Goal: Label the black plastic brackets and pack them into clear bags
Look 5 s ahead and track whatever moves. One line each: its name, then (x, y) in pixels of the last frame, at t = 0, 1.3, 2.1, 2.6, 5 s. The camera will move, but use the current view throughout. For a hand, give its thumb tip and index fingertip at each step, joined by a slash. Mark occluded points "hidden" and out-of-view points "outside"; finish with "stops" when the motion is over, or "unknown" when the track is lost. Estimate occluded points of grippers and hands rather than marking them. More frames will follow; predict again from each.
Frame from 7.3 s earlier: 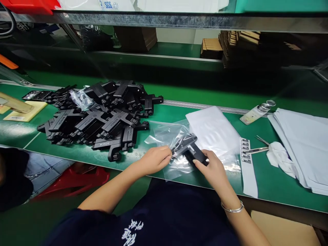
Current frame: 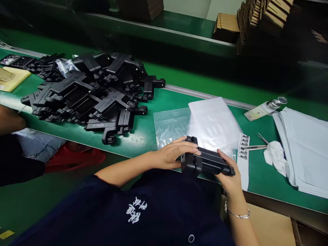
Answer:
black plastic bracket: (203, 161) (186, 148) (195, 147) (188, 139) (205, 156)
left hand: (188, 163)/(199, 153) (181, 134)/(182, 133) (184, 135)/(186, 129) unknown
right hand: (212, 168)/(218, 155) (210, 153)/(205, 159) (215, 147)/(212, 155) (199, 153)/(199, 142) unknown

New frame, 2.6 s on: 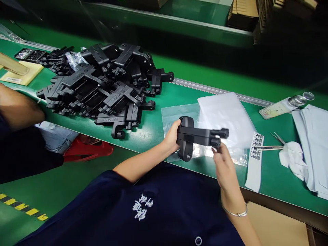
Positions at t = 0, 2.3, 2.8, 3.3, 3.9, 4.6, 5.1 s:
black plastic bracket: (197, 137) (217, 156) (221, 157) (208, 148) (189, 146) (178, 127) (178, 127)
white label backing strip: (255, 162) (255, 162) (255, 162) (255, 162) (255, 162) (251, 171) (247, 176)
small printed label: hidden hidden hidden hidden hidden (269, 170) (263, 178)

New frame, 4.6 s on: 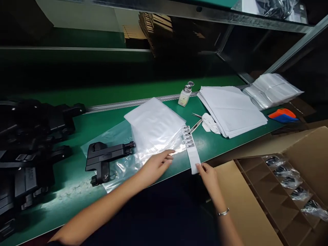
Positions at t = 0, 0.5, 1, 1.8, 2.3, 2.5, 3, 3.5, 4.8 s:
black plastic bracket: (105, 157) (105, 157) (105, 157) (117, 158) (116, 160) stops
white label backing strip: (192, 150) (190, 156) (194, 156) (197, 144) stops
small printed label: (190, 145) (193, 151) (215, 153) (116, 158) (114, 161) (115, 161) (114, 161) (114, 161) (111, 161)
left hand: (168, 160)/(171, 152) (194, 153)/(192, 150) (195, 148)/(196, 148) (108, 160)/(113, 149) stops
right hand: (199, 165)/(201, 172) (205, 160)/(202, 159) (215, 157)/(212, 153) (129, 149)/(133, 154) (124, 154)/(126, 158) stops

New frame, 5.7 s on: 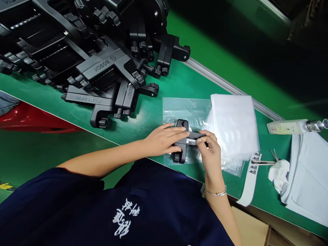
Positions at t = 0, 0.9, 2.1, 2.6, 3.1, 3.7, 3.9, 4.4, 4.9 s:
black plastic bracket: (187, 139) (189, 140) (235, 181) (238, 177) (235, 178) (228, 177) (214, 185) (214, 184) (215, 164)
clear plastic bag: (184, 119) (184, 119) (180, 120) (181, 105) (188, 98) (194, 113) (194, 113) (193, 112) (185, 123)
small printed label: (191, 141) (190, 142) hidden hidden hidden (237, 189) (226, 194) (227, 191) hidden
left hand: (180, 148)/(188, 134) (183, 154)/(194, 145) (188, 157)/(197, 143) (190, 142)/(197, 130) (193, 125)/(196, 115) (197, 129)/(195, 125) (199, 130)/(195, 129) (199, 133)/(196, 132) (204, 148)/(208, 143)
right hand: (198, 139)/(197, 145) (201, 147)/(202, 132) (237, 185)/(252, 183) (240, 187)/(254, 182) (239, 187)/(252, 182) (231, 188)/(243, 179) (222, 190)/(234, 181) (221, 191)/(228, 177) (227, 171)/(219, 167)

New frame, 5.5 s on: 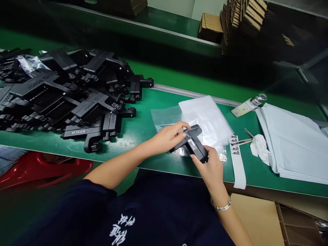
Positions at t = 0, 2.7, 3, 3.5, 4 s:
black plastic bracket: (192, 141) (210, 154) (203, 154) (210, 159) (183, 153)
clear plastic bag: (169, 124) (167, 134) (161, 127) (162, 123) (161, 124)
small printed label: hidden (218, 158) (210, 163) (199, 157) (189, 150)
left hand: (184, 134)/(189, 130) (171, 147)/(173, 148) (167, 144)/(170, 140) (166, 140)/(166, 143) (172, 137)/(172, 137)
right hand: (193, 154)/(201, 148) (215, 166)/(220, 157) (209, 167)/(216, 159) (209, 167)/(218, 160) (193, 157)/(194, 157)

